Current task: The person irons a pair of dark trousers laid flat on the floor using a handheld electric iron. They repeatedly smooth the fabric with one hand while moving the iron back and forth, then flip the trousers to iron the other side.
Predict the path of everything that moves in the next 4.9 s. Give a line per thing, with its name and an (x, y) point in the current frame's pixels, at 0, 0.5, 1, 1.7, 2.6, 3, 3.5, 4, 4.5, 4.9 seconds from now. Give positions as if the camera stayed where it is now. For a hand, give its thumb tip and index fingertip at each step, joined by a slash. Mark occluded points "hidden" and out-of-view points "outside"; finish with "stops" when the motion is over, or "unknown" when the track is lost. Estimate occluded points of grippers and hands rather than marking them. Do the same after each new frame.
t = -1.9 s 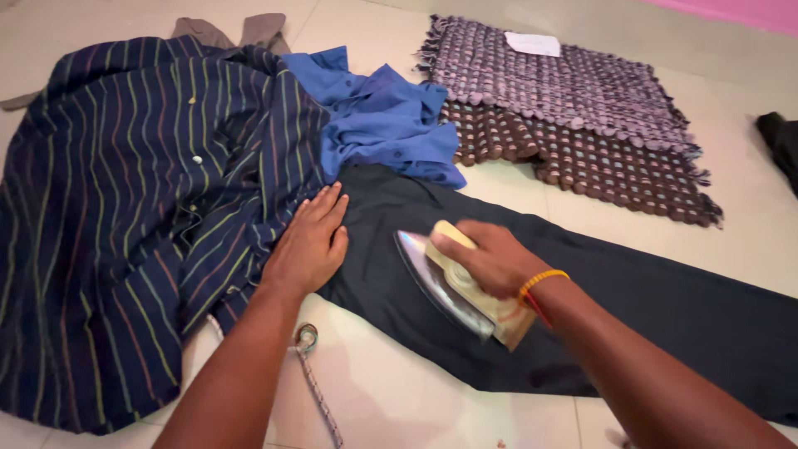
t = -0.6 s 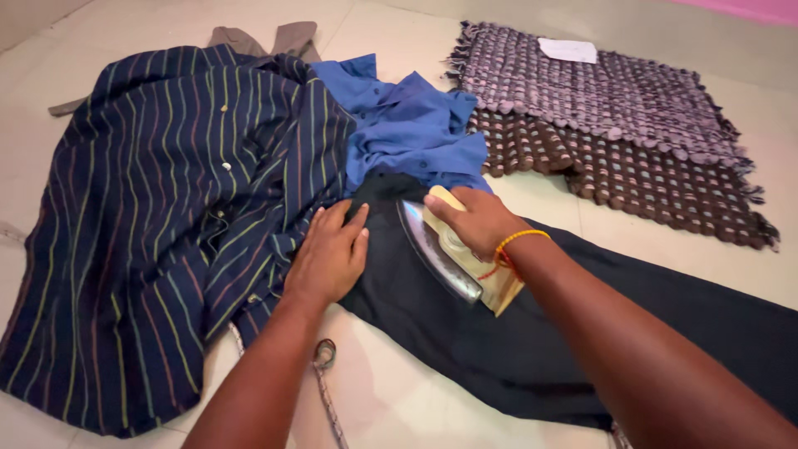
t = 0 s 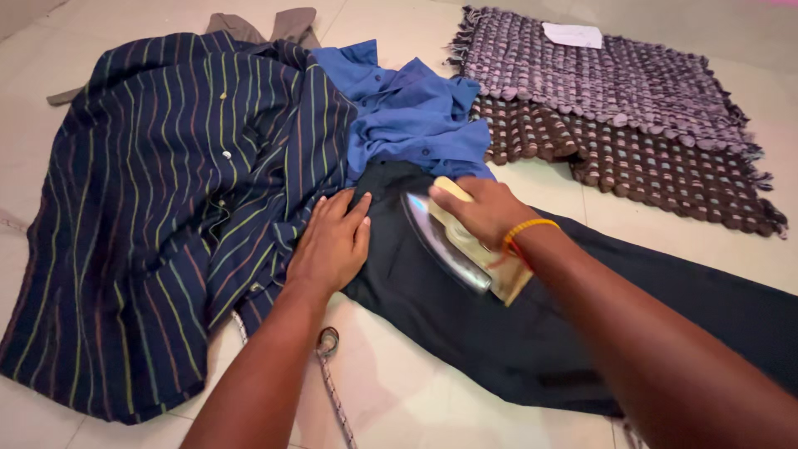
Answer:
cream electric iron with cord: (468, 244) (531, 292) (484, 286) (520, 314) (444, 326) (430, 317) (518, 342) (491, 334) (539, 292) (534, 306)
left hand: (366, 220)/(365, 193) (374, 227)/(367, 213) (352, 234)/(355, 210) (350, 232)/(351, 211) (360, 246)/(346, 241) (351, 243)/(344, 232) (345, 235)/(342, 229) (336, 228)/(336, 227) (346, 227)/(344, 229) (426, 230)/(432, 210)
right hand: (433, 189)/(454, 200) (498, 249)/(511, 268) (447, 247)/(462, 267) (490, 276)/(510, 297) (403, 292)/(431, 309) (387, 281)/(415, 296) (480, 299)/(505, 324) (454, 287)/(479, 308) (516, 224)/(529, 253) (508, 259)/(532, 259)

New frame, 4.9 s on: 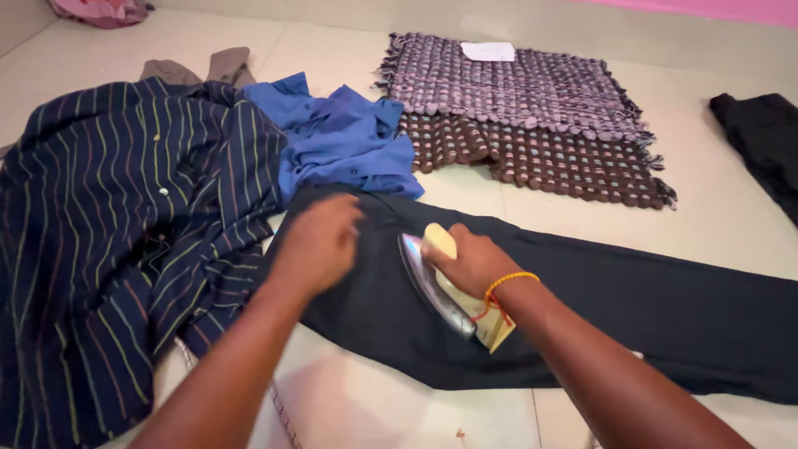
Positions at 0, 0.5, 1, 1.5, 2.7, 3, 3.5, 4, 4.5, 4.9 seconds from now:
cream electric iron with cord: (455, 289) (486, 283) (511, 298) (539, 290) (628, 301) (636, 298) (685, 310) (692, 399) (681, 389) (717, 399)
left hand: (352, 232)/(355, 214) (390, 256)/(377, 215) (369, 249)/(356, 208) (381, 251)/(368, 210) (380, 251)/(368, 209) (378, 250)/(368, 212) (489, 322)/(458, 245) (494, 332)/(463, 252) (510, 327)/(479, 251) (565, 310)/(512, 265)
right hand: (425, 249)/(453, 248) (465, 232)/(491, 238) (490, 250)/(511, 255) (521, 239)/(541, 248) (613, 249)/(628, 261) (620, 245)/(631, 264) (679, 298)/(674, 298) (687, 402)/(676, 395) (684, 400)/(666, 388) (766, 440)/(735, 375)

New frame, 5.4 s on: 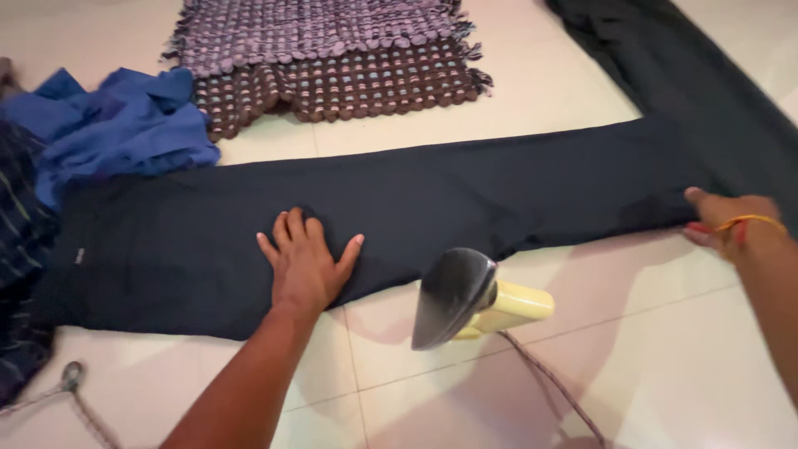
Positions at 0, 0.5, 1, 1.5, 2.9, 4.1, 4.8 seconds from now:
cream electric iron with cord: (475, 302) (475, 302) (475, 302) (475, 302) (480, 318) (368, 220) (382, 234)
dark navy trousers: (368, 222) (371, 231) (370, 232) (372, 229) (349, 239) stops
left hand: (358, 240)/(315, 224) (360, 244)/(318, 222) (357, 246)/(315, 224) (355, 246)/(315, 223) (344, 283)/(324, 206) (330, 319)/(323, 196) (335, 319)/(326, 194)
right hand: (690, 197)/(710, 212) (713, 206)/(737, 210) (691, 195)/(704, 208) (686, 196)/(762, 199) (508, 363)/(491, 319) (347, 165)/(362, 186) (362, 186)/(373, 211)

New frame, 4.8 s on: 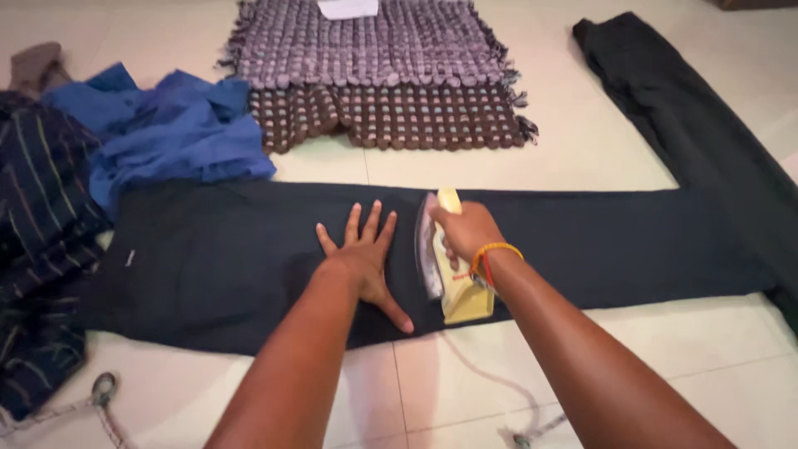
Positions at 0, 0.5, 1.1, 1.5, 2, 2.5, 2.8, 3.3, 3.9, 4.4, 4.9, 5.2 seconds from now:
cream electric iron with cord: (453, 259) (477, 274) (491, 286) (494, 254) (512, 287) (513, 256) (528, 287) (524, 252) (542, 266) (555, 263) (564, 252) (573, 269)
left hand: (402, 339)/(390, 215) (403, 335)/(388, 211) (413, 329)/(388, 214) (412, 329)/(389, 213) (412, 330)/(388, 215) (414, 331)/(390, 215) (417, 329)/(393, 215) (417, 328)/(393, 216) (425, 298)/(389, 215) (440, 283)/(394, 213) stops
right hand: (433, 212)/(439, 236) (456, 224)/(464, 245) (470, 236)/(483, 262) (477, 202)/(488, 229) (494, 237)/(503, 264) (500, 206)/(508, 236) (511, 238)/(518, 266) (509, 205)/(515, 234) (525, 218)/(530, 245) (543, 209)/(550, 243) (555, 200)/(562, 235) (561, 217)/(568, 251)

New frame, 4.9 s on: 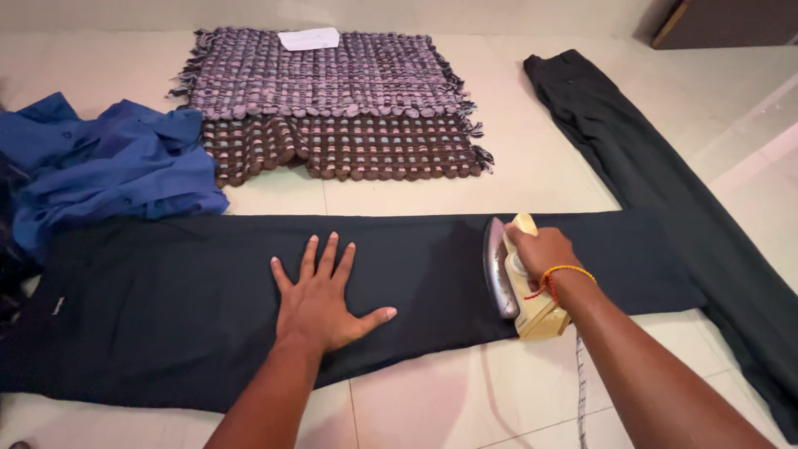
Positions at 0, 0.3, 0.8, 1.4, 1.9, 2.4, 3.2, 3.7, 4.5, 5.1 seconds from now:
cream electric iron with cord: (522, 278) (531, 296) (542, 280) (540, 274) (546, 291) (548, 260) (574, 262) (584, 293) (608, 287) (607, 269)
left hand: (393, 315)/(348, 244) (394, 317)/(348, 247) (392, 316)/(345, 245) (418, 291)/(371, 241) (425, 291)/(383, 237) (421, 290)/(382, 238) (428, 286)/(394, 237) (417, 286)/(386, 237) (425, 287)/(395, 238) (471, 270)/(439, 223)
right hand: (510, 227)/(519, 262) (516, 245)/(524, 279) (528, 230)/(536, 263) (527, 223)/(538, 258) (528, 242)/(539, 275) (532, 211)/(541, 243) (557, 215)/(569, 247) (564, 242)/(579, 278) (590, 237)/(602, 270) (591, 218)/(605, 242)

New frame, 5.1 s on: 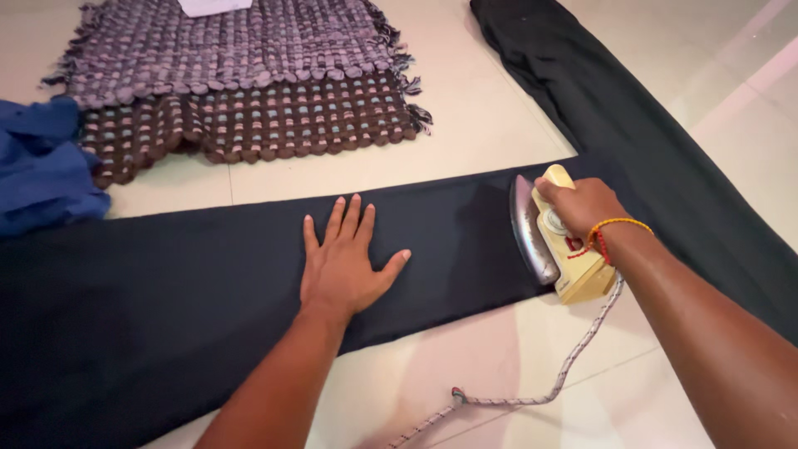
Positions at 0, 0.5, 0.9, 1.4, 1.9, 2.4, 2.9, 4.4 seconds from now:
cream electric iron with cord: (560, 236) (590, 262) (599, 226) (611, 251) (622, 224) (633, 228) (630, 225) (467, 242)
left hand: (405, 254)/(368, 204) (412, 253)/(373, 205) (411, 256)/(373, 206) (408, 253)/(371, 204) (413, 253)/(376, 204) (433, 234)/(396, 194) (439, 219)/(412, 190) (299, 285)/(259, 221)
right hand: (539, 181)/(558, 206) (566, 206)/(579, 242) (581, 173)/(594, 207) (593, 197)/(613, 232) (607, 172)/(623, 209) (617, 177)/(638, 212) (612, 172)/(632, 208) (440, 188)/(457, 222)

